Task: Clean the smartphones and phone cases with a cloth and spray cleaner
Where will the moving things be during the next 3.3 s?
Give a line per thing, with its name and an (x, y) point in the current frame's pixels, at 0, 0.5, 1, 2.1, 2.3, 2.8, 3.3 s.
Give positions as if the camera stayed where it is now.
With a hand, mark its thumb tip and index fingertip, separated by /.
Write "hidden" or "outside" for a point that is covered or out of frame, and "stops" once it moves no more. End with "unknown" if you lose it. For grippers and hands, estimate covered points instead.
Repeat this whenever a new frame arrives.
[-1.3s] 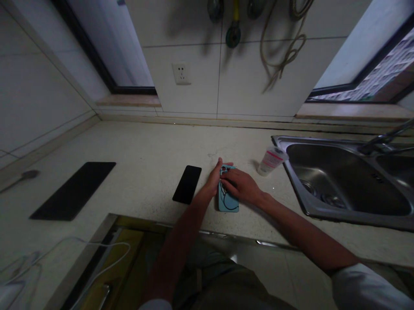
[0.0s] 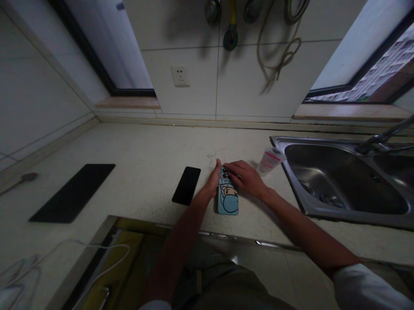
small white wipe cloth: (224, 169) (214, 195) (234, 184) (233, 204) (233, 215) (216, 211) (226, 184)
right hand: (230, 174)/(222, 167) (222, 199)/(212, 199) (236, 187)/(229, 188) (231, 199)/(233, 202) (232, 211)/(231, 213) (216, 208)/(216, 211) (225, 181)/(224, 181)

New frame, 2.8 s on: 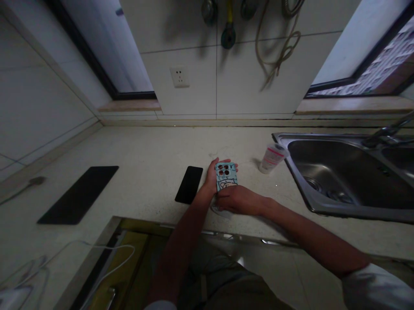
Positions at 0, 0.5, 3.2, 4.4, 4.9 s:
light blue cartoon phone case: (226, 183) (227, 185) hidden (214, 158) (215, 159)
small white wipe cloth: (220, 209) (229, 182) (220, 192) (229, 180) (230, 179)
right hand: (220, 207)/(220, 209) (228, 178)/(227, 179) (225, 189)/(221, 186) (231, 174)/(232, 176) (228, 174)/(236, 179)

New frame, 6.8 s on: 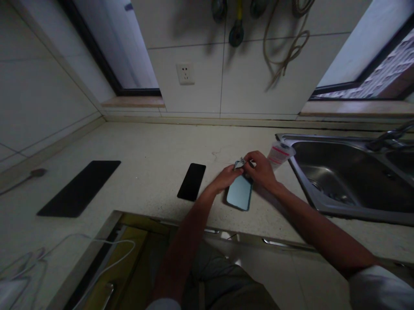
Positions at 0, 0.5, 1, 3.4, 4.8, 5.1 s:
light blue cartoon phone case: (241, 185) (249, 189) (253, 184) stops
white smartphone with black screen: (192, 182) (192, 182) (192, 182) (223, 180) stops
small white wipe cloth: (246, 162) (247, 166) (246, 162) hidden (224, 168) (223, 168)
left hand: (244, 169)/(244, 170) (246, 181)/(247, 174) (243, 176)/(242, 174) (215, 158)/(239, 170) (211, 162)/(230, 164) (212, 164)/(232, 165)
right hand: (245, 164)/(244, 163) (251, 164)/(251, 163) (252, 162)/(244, 156) (219, 191)/(210, 177) (229, 173)/(225, 169) (228, 175)/(224, 171)

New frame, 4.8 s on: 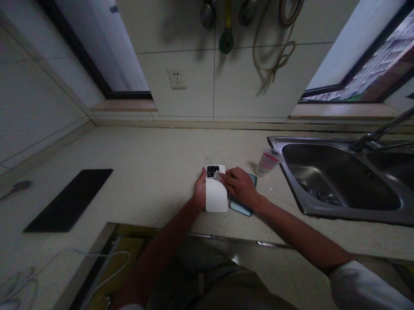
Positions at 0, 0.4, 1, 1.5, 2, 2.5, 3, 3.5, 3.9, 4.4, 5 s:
white smartphone with black screen: (216, 189) (217, 190) (214, 188) (212, 185) (208, 183) (205, 182) (205, 182) (216, 189) (220, 199) (213, 191) (206, 183)
small white wipe cloth: (218, 176) (217, 176) (215, 181) (211, 198) (209, 208) (216, 200) (212, 197) (221, 177) (222, 172) (218, 182) (212, 196)
left hand: (205, 169)/(224, 171) (206, 171)/(226, 172) (202, 167)/(226, 169) (198, 168)/(217, 164) (193, 168)/(209, 162) (189, 168)/(204, 161) (190, 169)/(206, 163) (205, 169)/(222, 171) (215, 174)/(232, 182) unknown
right hand: (222, 181)/(219, 176) (221, 183)/(218, 178) (220, 187)/(216, 182) (216, 204)/(215, 202) (212, 205)/(212, 204) (220, 203)/(218, 200) (215, 202)/(214, 199) (223, 179)/(221, 178) (227, 173)/(222, 174) (211, 200)/(205, 198) (213, 204)/(215, 205)

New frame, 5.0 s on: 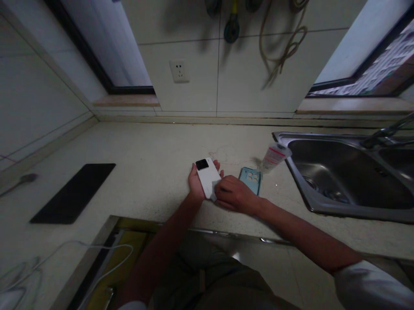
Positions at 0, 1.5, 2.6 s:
left hand: (195, 164)/(209, 160) (194, 164)/(208, 161) (203, 162)/(228, 164)

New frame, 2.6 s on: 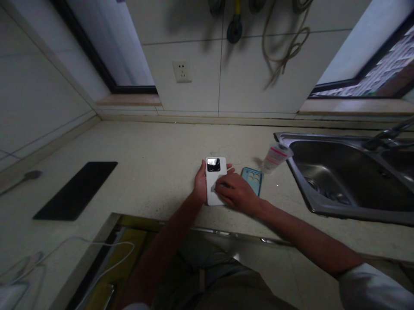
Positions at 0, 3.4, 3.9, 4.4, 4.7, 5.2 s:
small white wipe cloth: (214, 188) (222, 173) stops
left hand: (204, 161)/(229, 164) (216, 165)/(225, 165) unknown
right hand: (217, 192)/(215, 192) (227, 178)/(221, 174) stops

